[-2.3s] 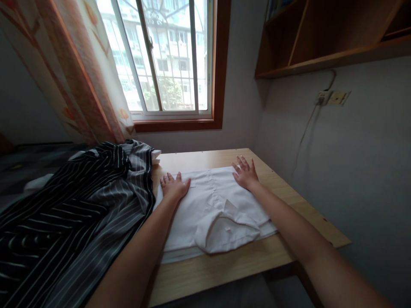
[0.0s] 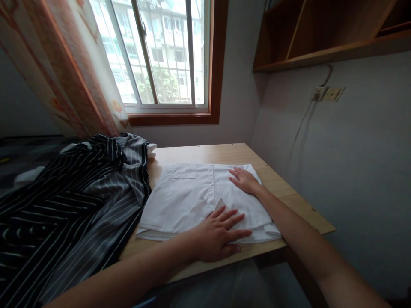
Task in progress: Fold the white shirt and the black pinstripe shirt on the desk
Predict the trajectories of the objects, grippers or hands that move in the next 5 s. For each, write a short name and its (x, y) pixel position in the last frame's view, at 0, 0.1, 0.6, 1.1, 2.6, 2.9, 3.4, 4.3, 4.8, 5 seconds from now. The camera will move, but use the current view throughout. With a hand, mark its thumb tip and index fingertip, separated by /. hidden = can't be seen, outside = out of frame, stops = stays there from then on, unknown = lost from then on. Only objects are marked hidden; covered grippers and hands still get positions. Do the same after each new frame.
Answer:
white collared shirt: (211, 198) (211, 198) (212, 200) (214, 190) (219, 187) (223, 201) (229, 204) (223, 203) stops
left hand: (241, 252)/(252, 234) (242, 253)/(254, 238) (202, 243)/(207, 234) (182, 226)/(194, 220) (179, 216)/(192, 210) (185, 210)/(188, 205) (195, 194)/(191, 183) (176, 181)/(169, 182) (177, 179)/(172, 183) (175, 178)/(173, 182)

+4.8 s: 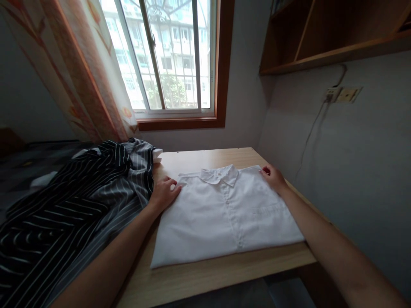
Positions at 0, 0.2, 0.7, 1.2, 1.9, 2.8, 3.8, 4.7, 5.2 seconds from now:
white collared shirt: (227, 210) (228, 211) (226, 207) (225, 201) (223, 201) (226, 200) (226, 200) (224, 199) (237, 180)
left hand: (181, 185)/(177, 188) (180, 184)/(178, 188) (183, 178)/(179, 183) (180, 172)/(180, 176) (181, 176)/(176, 175) (196, 189)/(192, 180) (206, 227)/(207, 206) (199, 235)/(194, 208) (218, 205)/(209, 188)
right hand: (260, 171)/(262, 173) (258, 170)/(259, 171) (256, 168)/(256, 168) (256, 164)/(253, 162) (254, 169)/(256, 170) (252, 171)/(248, 171) (204, 226)/(203, 209) (270, 214)/(263, 201) (234, 207)/(233, 193)

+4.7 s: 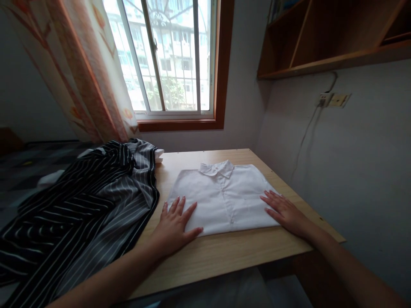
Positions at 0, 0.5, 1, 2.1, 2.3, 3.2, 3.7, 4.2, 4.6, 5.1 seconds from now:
white collared shirt: (223, 196) (236, 178) hidden (235, 158) stops
black pinstripe shirt: (89, 210) (89, 210) (89, 210) (89, 210) (89, 210) (89, 212) (139, 223) (193, 235) stops
left hand: (200, 229)/(195, 205) (218, 202)/(209, 186) (207, 192)/(208, 180) (207, 194)/(208, 187) (207, 194)/(208, 187) (129, 176)/(119, 177) unknown
right hand: (266, 210)/(260, 199) (233, 204)/(232, 191) unknown

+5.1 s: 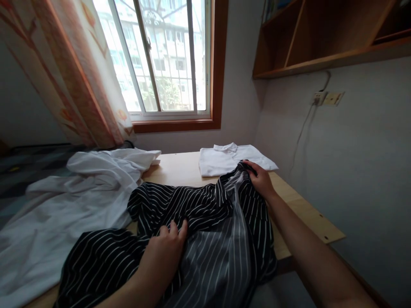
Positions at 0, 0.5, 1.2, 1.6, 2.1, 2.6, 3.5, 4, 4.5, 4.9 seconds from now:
black pinstripe shirt: (196, 238) (210, 246) (211, 247) (205, 235) (195, 239) stops
left hand: (169, 240)/(186, 222) (220, 295)/(209, 290) (194, 195)/(194, 199) (170, 165)/(168, 166) (180, 182)/(185, 175) (211, 202)/(215, 199) (191, 199)/(197, 195) stops
right hand: (248, 170)/(243, 161) (244, 172)/(238, 162) (237, 185)/(233, 162) (239, 171)/(230, 156) (223, 171)/(218, 166) (241, 191)/(242, 191) (233, 195)/(236, 200) (240, 185)/(241, 188) (264, 188)/(275, 190) (277, 183)/(278, 179)

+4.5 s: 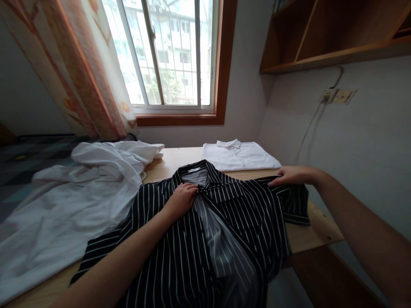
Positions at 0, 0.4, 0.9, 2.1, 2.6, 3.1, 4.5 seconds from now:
black pinstripe shirt: (198, 233) (199, 233) (199, 233) (203, 241) stops
left hand: (194, 194)/(200, 191) (195, 194)/(201, 192) (200, 196)/(206, 191) (208, 207)/(212, 192) (186, 198)/(198, 193) (193, 175)/(193, 179) (209, 192)/(204, 193)
right hand: (268, 185)/(280, 188) (282, 181)/(283, 177) (284, 187)/(275, 179) (215, 184)/(225, 180) (212, 180)/(215, 177) (210, 182)/(215, 179) (231, 176)/(229, 175)

